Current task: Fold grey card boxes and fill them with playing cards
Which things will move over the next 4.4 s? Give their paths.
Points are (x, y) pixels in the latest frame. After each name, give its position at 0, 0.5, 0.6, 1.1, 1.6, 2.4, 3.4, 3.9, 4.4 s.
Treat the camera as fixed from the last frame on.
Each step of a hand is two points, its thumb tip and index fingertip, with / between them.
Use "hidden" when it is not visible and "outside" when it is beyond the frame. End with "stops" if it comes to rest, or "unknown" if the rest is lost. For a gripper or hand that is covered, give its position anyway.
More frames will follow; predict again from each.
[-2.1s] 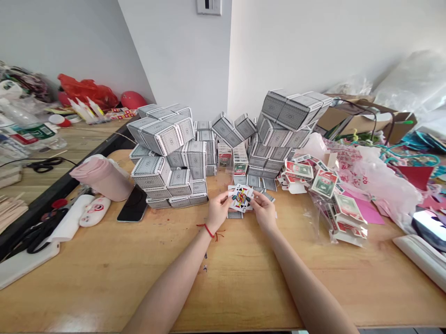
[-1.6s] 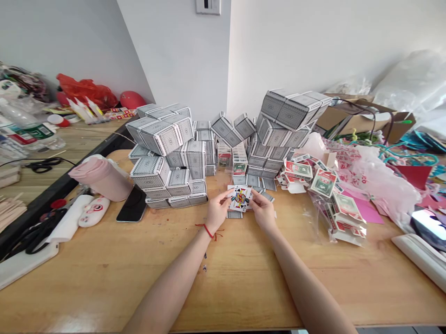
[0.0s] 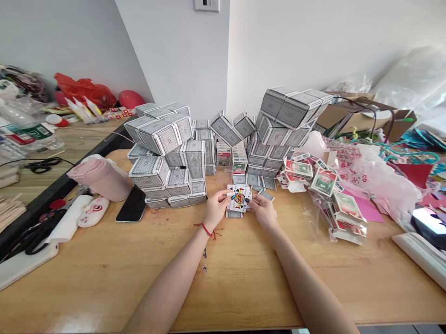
left hand: (232, 198)/(232, 193) (233, 199)/(233, 191) (233, 200)/(236, 195) (235, 201)/(236, 195) (235, 201)/(236, 193) (234, 203)/(234, 191) (234, 205)/(234, 196) (235, 203)/(233, 203) (234, 201)/(235, 200)
right hand: (247, 200)/(246, 197) (248, 200)/(246, 200) (248, 200)/(247, 199) (249, 200)/(249, 200) (248, 201)/(248, 200) (249, 199)/(248, 188) (246, 201)/(244, 201) stops

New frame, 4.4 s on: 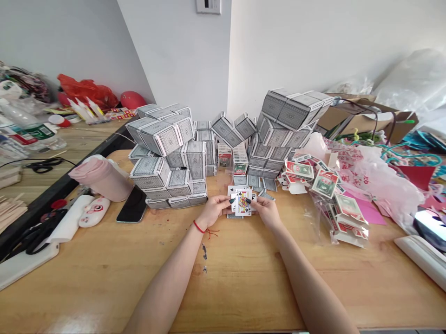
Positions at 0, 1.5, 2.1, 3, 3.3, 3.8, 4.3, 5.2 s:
spade face card with grey back: (243, 202) (241, 207) (238, 210) (245, 203) (242, 201) (242, 202) (242, 202) (244, 205)
left hand: (234, 202)/(236, 201) (239, 204)/(235, 206) (233, 199)/(231, 212) (240, 206)/(238, 210) (238, 205)/(235, 210) (238, 205)/(236, 213) (238, 203)/(236, 210) (241, 206)/(238, 214)
right hand: (250, 201)/(246, 201) (247, 206)/(250, 211) (243, 208)/(244, 213) (250, 202)/(250, 203) (252, 200)/(248, 197) (253, 203)/(249, 197) (255, 199)/(248, 196) (249, 202)/(242, 201)

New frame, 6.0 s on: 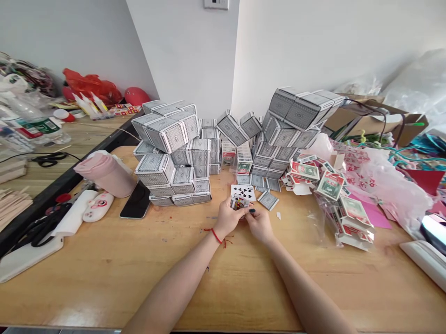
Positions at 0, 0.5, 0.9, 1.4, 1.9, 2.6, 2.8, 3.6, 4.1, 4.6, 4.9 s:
spade face card with grey back: (240, 205) (238, 204) (238, 206) (241, 208) (243, 209) (242, 209) (242, 210) stops
left hand: (252, 209)/(247, 202) (250, 208)/(244, 202) (246, 201)/(243, 203) (238, 196)/(242, 196) (238, 199)/(241, 192) (239, 199)/(241, 192) (239, 199)/(241, 193) (241, 202)/(243, 200) (238, 203)/(239, 202) stops
right hand: (246, 214)/(246, 222) (243, 212)/(246, 223) (240, 212)/(248, 225) (245, 208)/(246, 198) (250, 203)/(247, 197) (249, 203)/(247, 202) (249, 204)/(248, 203) (253, 203)/(250, 199) (252, 205)/(248, 201) (251, 207)/(247, 199) (251, 205)/(249, 203)

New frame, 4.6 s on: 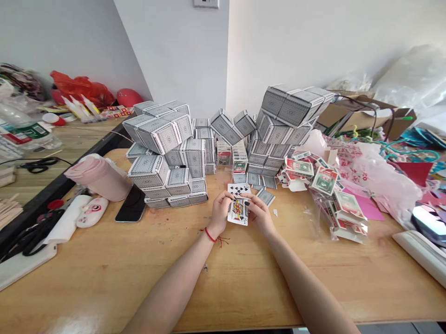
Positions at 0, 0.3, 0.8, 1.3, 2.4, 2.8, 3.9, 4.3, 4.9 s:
spade face card with grey back: (238, 211) (241, 212) (244, 212) (229, 217) (235, 206) (234, 205) (239, 204) (237, 207) (240, 209)
left hand: (231, 201)/(232, 202) (232, 202)/(234, 203) (236, 204)/(240, 202) (234, 204)/(229, 211) (237, 200)/(239, 193) (240, 202)/(237, 197) (235, 197)/(237, 197) (229, 195)/(233, 194) (233, 196)/(239, 195)
right hand: (247, 205)/(243, 198) (247, 203)/(245, 201) (249, 202)/(247, 198) (246, 208)/(242, 208) (243, 203)/(239, 210) (240, 209)/(239, 216) (247, 202)/(245, 198) (245, 201)/(245, 207) (245, 201)/(243, 200)

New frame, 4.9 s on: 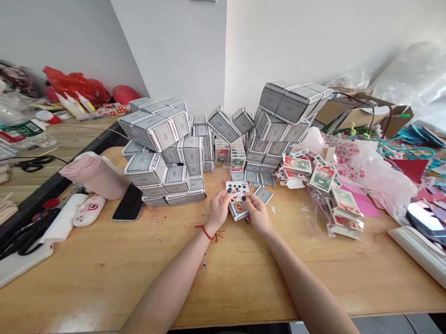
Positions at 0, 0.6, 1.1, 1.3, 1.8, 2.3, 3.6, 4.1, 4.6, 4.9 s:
left hand: (231, 194)/(237, 193) (233, 197)/(236, 197) (233, 198)/(235, 198) (232, 198)/(234, 197) (235, 194)/(236, 197) (234, 197)/(235, 198) (240, 200)/(240, 201) (239, 199)/(242, 199) (239, 198)/(243, 200) (234, 194)/(238, 196)
right hand: (243, 199)/(241, 197) (244, 198)/(246, 198) (243, 201)/(243, 196) (243, 200)/(242, 197) (244, 201)/(243, 204) (244, 203)/(243, 192) (241, 201)/(234, 206) (237, 204)/(229, 203) (238, 204)/(233, 209) (235, 205)/(233, 200)

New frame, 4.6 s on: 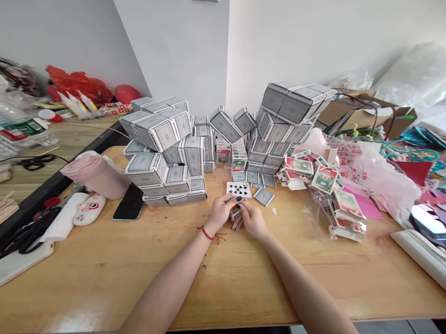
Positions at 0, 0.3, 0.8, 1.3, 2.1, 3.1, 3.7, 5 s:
spade face card with grey back: (236, 208) (239, 202) (239, 197) (238, 201) (241, 202) (243, 202) (247, 207) (256, 198)
folded grey-backed card: hidden hidden hidden hidden hidden hidden (236, 211) (245, 208)
left hand: (240, 198)/(244, 201) (235, 195)/(239, 197) (232, 195)/(235, 188) (234, 198)/(241, 192) (234, 198)/(240, 194) (235, 200)/(236, 198) (241, 208)/(241, 203) (247, 218)/(245, 208)
right hand: (239, 204)/(234, 210) (236, 205)/(234, 201) (241, 200)/(244, 204) (241, 201)/(243, 209) (244, 202)/(239, 199) (247, 199)/(239, 199) (245, 201)/(238, 204) (257, 192)/(249, 190)

